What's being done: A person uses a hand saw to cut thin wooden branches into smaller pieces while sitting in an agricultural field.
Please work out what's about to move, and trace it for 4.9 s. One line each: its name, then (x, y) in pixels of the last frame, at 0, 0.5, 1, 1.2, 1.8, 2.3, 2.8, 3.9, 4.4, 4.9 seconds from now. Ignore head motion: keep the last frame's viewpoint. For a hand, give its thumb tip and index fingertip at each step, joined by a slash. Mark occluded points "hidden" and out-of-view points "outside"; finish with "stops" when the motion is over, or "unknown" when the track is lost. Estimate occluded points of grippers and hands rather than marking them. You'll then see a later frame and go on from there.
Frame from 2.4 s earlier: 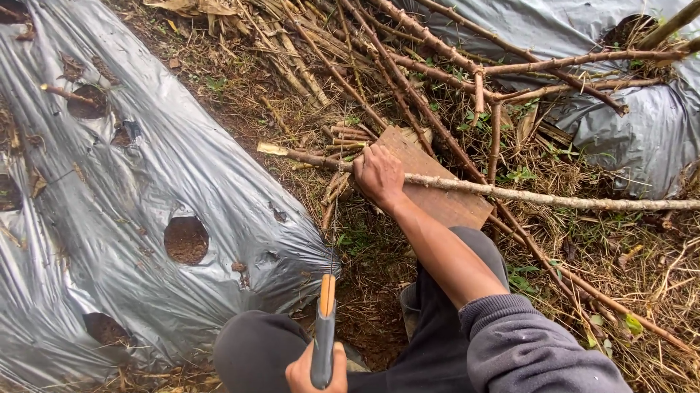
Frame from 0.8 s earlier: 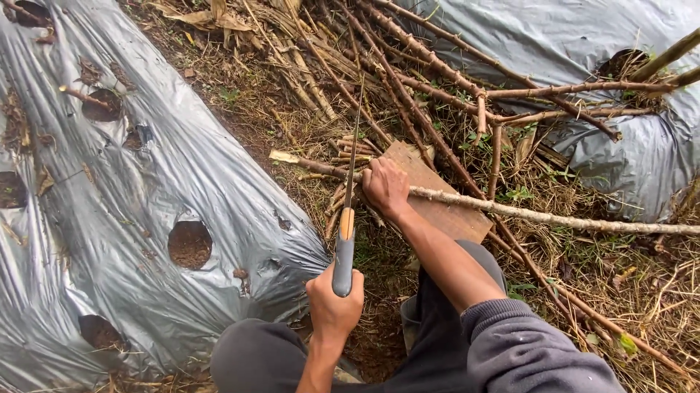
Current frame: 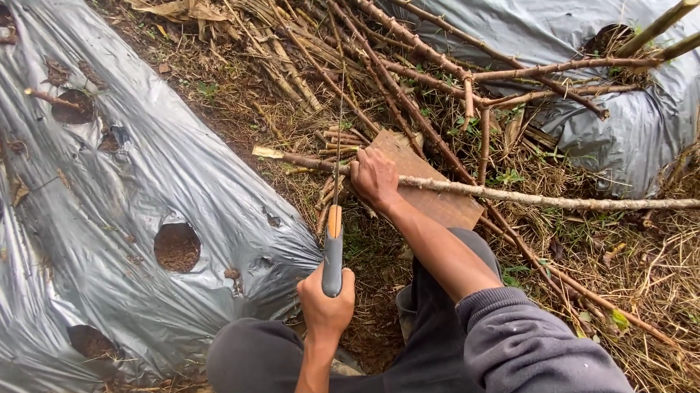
hand saw with grey and orange handle: (335, 222) (323, 305) (334, 223) (333, 236) (335, 237) (337, 237) (336, 258) (333, 268) (334, 278) (333, 257)
left hand: (343, 272)/(341, 286) (331, 364)/(332, 358) (343, 274)/(338, 291) (344, 284)/(342, 297) (346, 287)/(341, 301) (349, 286)/(346, 301) (346, 311)/(346, 325) (342, 323)/(341, 336) (344, 336)/(342, 338) (341, 312)/(336, 333)

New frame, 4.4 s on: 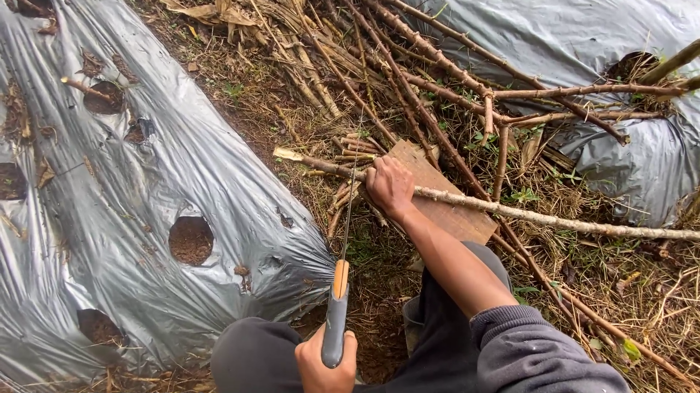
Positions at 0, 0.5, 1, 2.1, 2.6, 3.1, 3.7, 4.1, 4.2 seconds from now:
hand saw with grey and orange handle: (341, 278) (342, 258) (347, 230) (339, 276) (345, 229) (344, 229) (338, 274) (341, 259) (338, 293)
left hand: (348, 337)/(345, 339) (346, 313)/(340, 333) (351, 280)/(346, 299) (346, 334)/(341, 345) (350, 278)/(345, 297) (349, 277)/(345, 297) (347, 329)/(342, 343) (348, 312)/(343, 330) (346, 349)/(346, 351)

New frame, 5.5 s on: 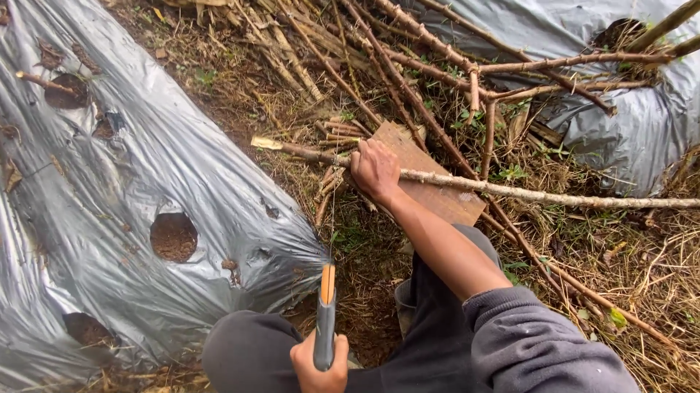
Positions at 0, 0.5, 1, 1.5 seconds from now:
hand saw with grey and orange handle: (327, 284) (332, 226) (332, 210) (320, 273)
long pale knobbly branch: (476, 186) (481, 185) (483, 186) (512, 190)
left hand: (339, 338)/(339, 345) (343, 277)/(340, 295) (344, 261)/(344, 275) (332, 327)/(333, 338)

